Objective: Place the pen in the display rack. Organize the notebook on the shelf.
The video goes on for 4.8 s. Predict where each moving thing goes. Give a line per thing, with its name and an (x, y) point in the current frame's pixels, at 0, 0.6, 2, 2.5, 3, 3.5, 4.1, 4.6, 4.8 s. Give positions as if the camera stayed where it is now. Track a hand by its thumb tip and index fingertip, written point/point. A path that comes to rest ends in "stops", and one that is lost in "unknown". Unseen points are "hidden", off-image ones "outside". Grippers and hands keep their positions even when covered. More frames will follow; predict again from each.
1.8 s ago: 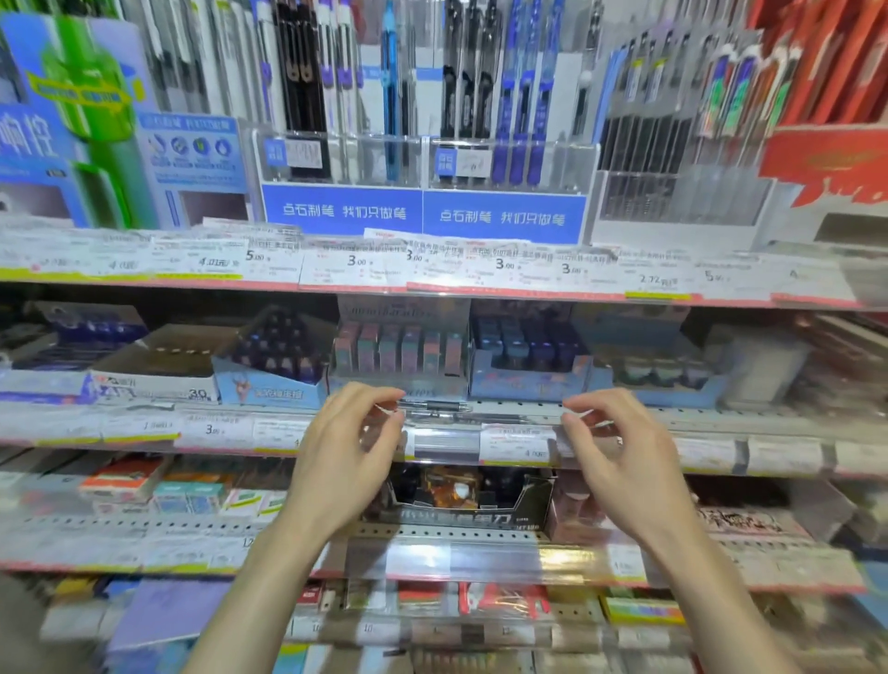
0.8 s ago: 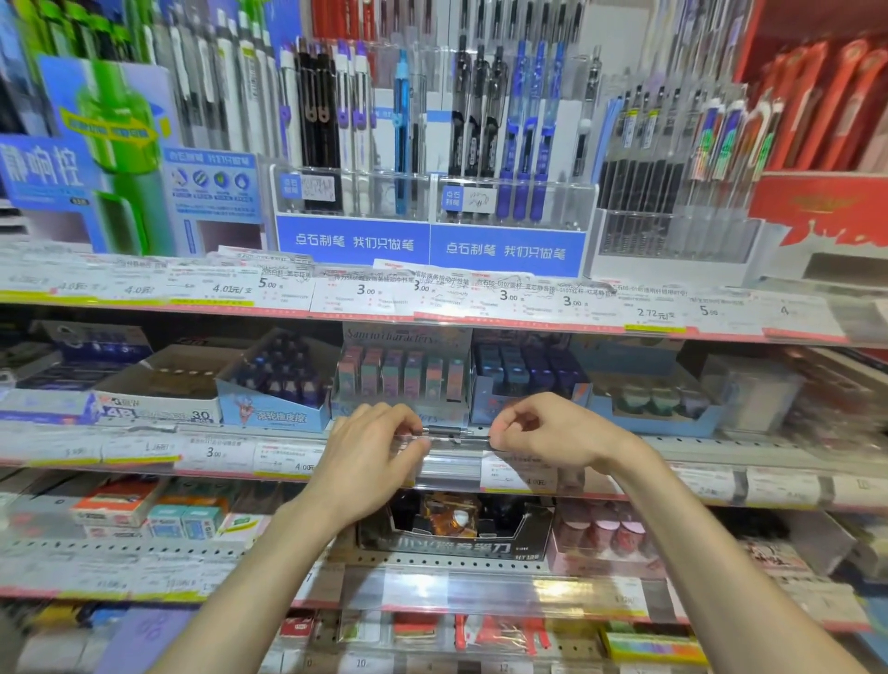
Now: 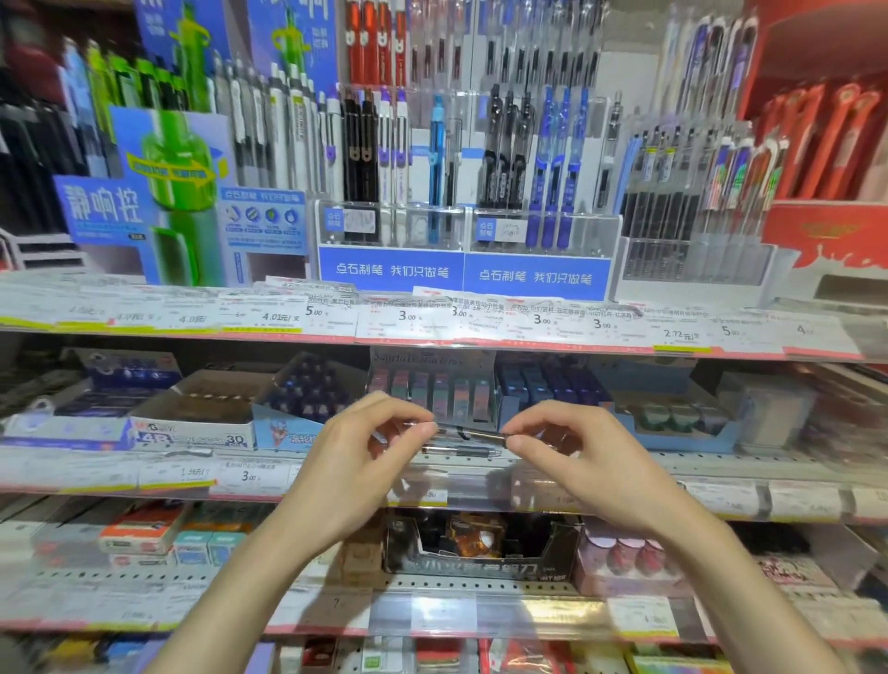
clear and black gel pen: (465, 432) (492, 271) (511, 151) stops
clear and black gel pen: (451, 450) (451, 450) (451, 450) (451, 450) (451, 450) (451, 450) (440, 449) (448, 444) (453, 431)
left hand: (429, 426)/(438, 429) (484, 263)/(488, 255) (472, 238)/(467, 204) (457, 236)/(460, 210) (364, 372)/(373, 364) (387, 455)/(392, 443) (394, 447)/(403, 441) (401, 441)/(409, 431) (413, 439)/(417, 425)
right hand: (509, 436)/(503, 437) (501, 288)/(492, 267) (502, 150)/(522, 126) (514, 173)/(529, 149) (564, 363)/(560, 344) (542, 450)/(542, 444) (488, 446)/(489, 452) (489, 438)/(490, 440) (503, 425)/(500, 425)

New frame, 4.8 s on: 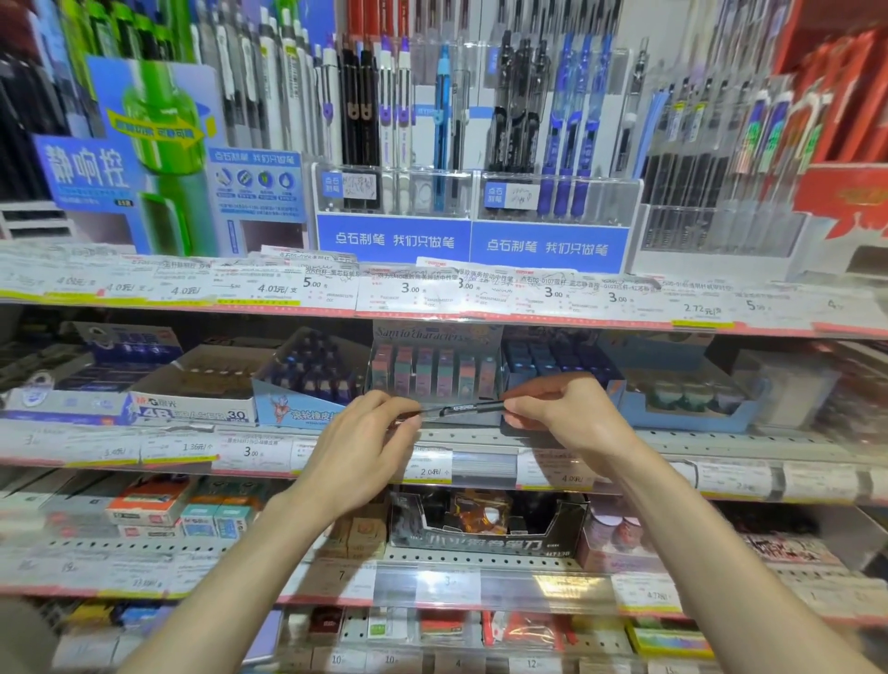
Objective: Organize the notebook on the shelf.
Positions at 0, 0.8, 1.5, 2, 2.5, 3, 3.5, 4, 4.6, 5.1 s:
clear and black gel pen: (458, 409) (456, 388) (514, 227) (567, 62) (528, 109) (532, 109) (532, 126) stops
left hand: (417, 416)/(421, 402) (411, 389)/(417, 386) (492, 205)/(487, 203) (479, 194)/(473, 163) (482, 193)/(474, 165) (482, 193)/(477, 165) (482, 190)/(476, 161) (483, 191)/(477, 162) (469, 218)/(465, 188) (431, 446)/(438, 425)
right hand: (510, 403)/(507, 403) (521, 391)/(513, 389) (522, 224)/(527, 219) (558, 19)/(572, 15) (523, 84)/(540, 83) (528, 87)/(543, 127) (535, 91)/(551, 37) (538, 89)/(541, 36) (568, 136)/(581, 70) (599, 449)/(601, 419)

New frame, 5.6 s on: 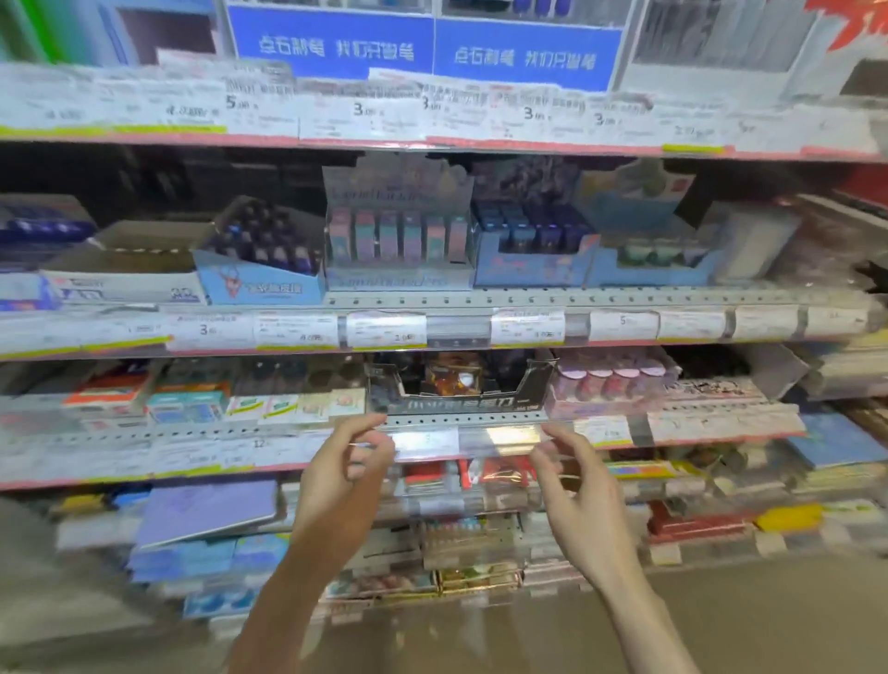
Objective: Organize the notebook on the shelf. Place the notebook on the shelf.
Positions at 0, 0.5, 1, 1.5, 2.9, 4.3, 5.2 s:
purple floral notebook: (208, 510) (208, 510) (208, 510) (208, 510) (185, 573) (422, 452) outside
left hand: (389, 444)/(393, 420) (268, 470)/(273, 448) (41, 457)/(54, 437) (123, 528)/(121, 520) (133, 565)/(134, 556) (337, 456)/(339, 444) outside
right hand: (537, 453)/(542, 431) (437, 456)/(438, 439) (226, 433)/(232, 419) (245, 498)/(234, 507) (247, 562)/(248, 560) (501, 497)/(501, 484) outside

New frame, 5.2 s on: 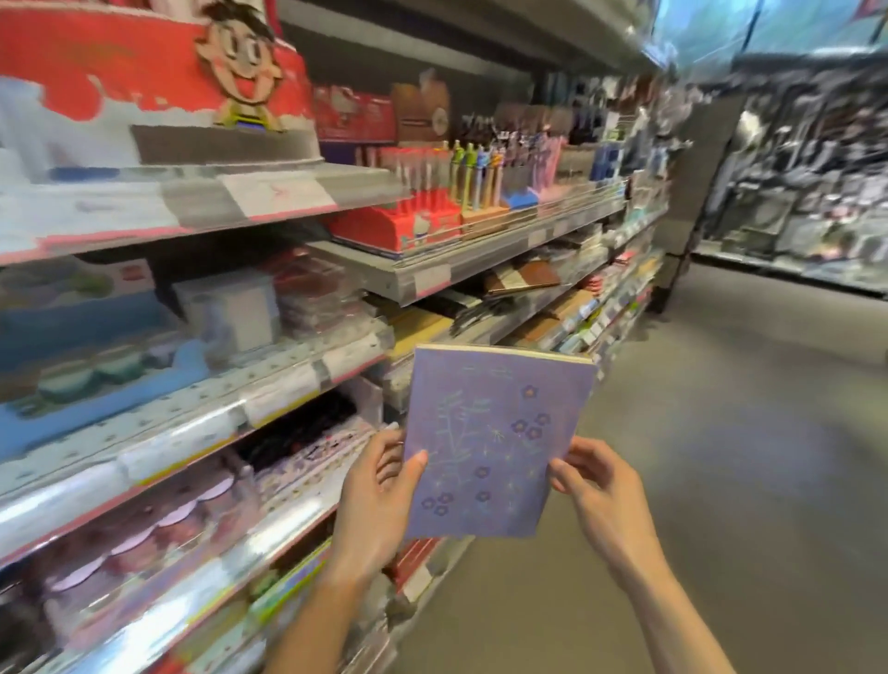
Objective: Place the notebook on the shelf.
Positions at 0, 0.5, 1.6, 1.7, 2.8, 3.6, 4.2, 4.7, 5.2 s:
purple floral notebook: (488, 442) (541, 335) (477, 362) (472, 359) (445, 328) (409, 326) stops
left hand: (422, 454)/(422, 440) (500, 342)/(495, 334) (453, 364)/(450, 366) (445, 358)/(441, 361) (445, 350)/(425, 342) (417, 379)/(405, 346) (431, 361)/(412, 337) (488, 320)/(484, 310) (503, 278)/(485, 273)
right hand: (554, 466)/(552, 453) (586, 354)/(584, 344) (497, 336)/(493, 338) (490, 330)/(486, 332) (473, 317)/(464, 308) (446, 327)/(434, 325) (450, 329)/(440, 312) (520, 309)/(515, 310) (563, 274)/(555, 271)

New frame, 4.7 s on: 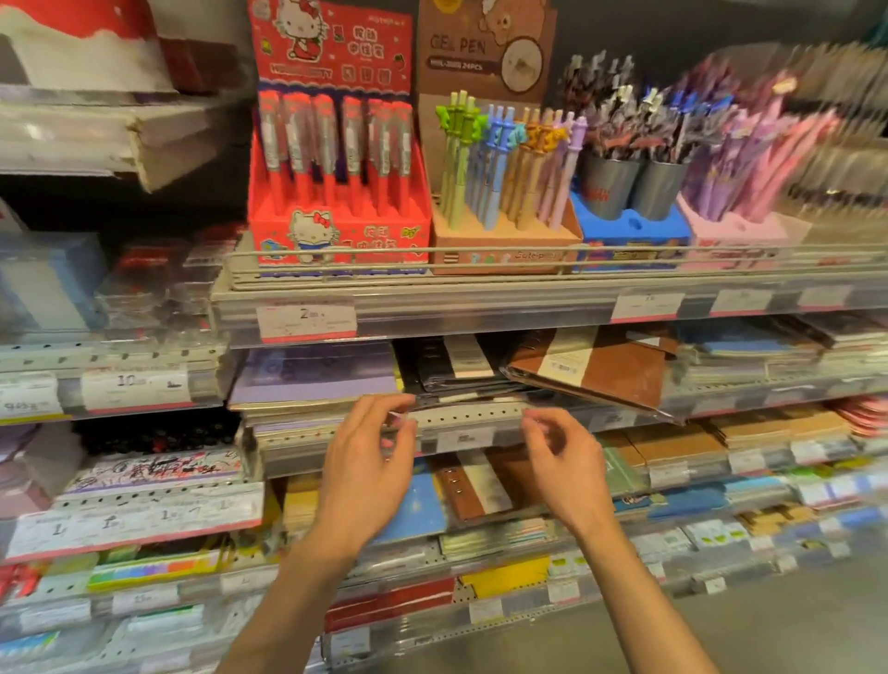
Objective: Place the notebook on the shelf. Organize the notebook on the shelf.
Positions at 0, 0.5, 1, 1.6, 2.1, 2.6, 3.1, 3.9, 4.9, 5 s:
brown ring notebook with paper band: (590, 364) (598, 364) (601, 363) (500, 371) (502, 377) (492, 355) stops
brown ring notebook with paper band: (488, 484) (488, 484) (488, 484) (488, 484) (488, 484) (488, 484) (488, 484) (491, 481) (504, 518) (511, 527)
left hand: (410, 419)/(418, 400) (542, 354)/(526, 334) (545, 350)/(533, 335) (459, 374)/(435, 355) (466, 412)/(434, 375) (456, 377)/(427, 351) (445, 414)/(438, 393) (456, 484)/(439, 474) (468, 519)/(466, 502) (474, 516)/(464, 512)
right hand: (528, 421)/(523, 416) (697, 389)/(684, 377) (638, 364)/(680, 337) (541, 366)/(560, 339) (538, 425)/(554, 368) (527, 370)/(530, 342) (567, 388)/(573, 359) (534, 480)/(537, 475) (540, 489)/(545, 497) (548, 498)/(555, 502)

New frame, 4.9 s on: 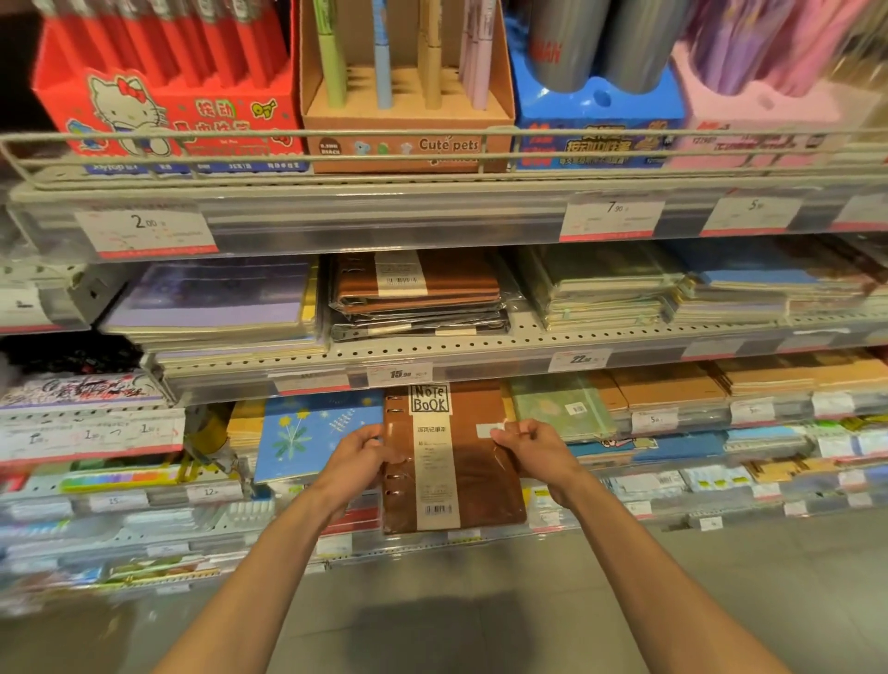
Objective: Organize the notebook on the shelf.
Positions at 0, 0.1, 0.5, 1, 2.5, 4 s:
brown ring notebook with paper band: (450, 456) (455, 466) (476, 514) (455, 463) (428, 291) (422, 268)
left hand: (401, 456)/(404, 438) (408, 454)/(400, 449) (431, 510)/(414, 503) (391, 447)/(378, 436) (367, 303)/(334, 264) (372, 413)/(370, 396)
right hand: (490, 429)/(496, 438) (495, 439)/(504, 444) (531, 514)/(539, 496) (535, 448)/(542, 430) (502, 302)/(529, 278) (549, 431)/(552, 407)

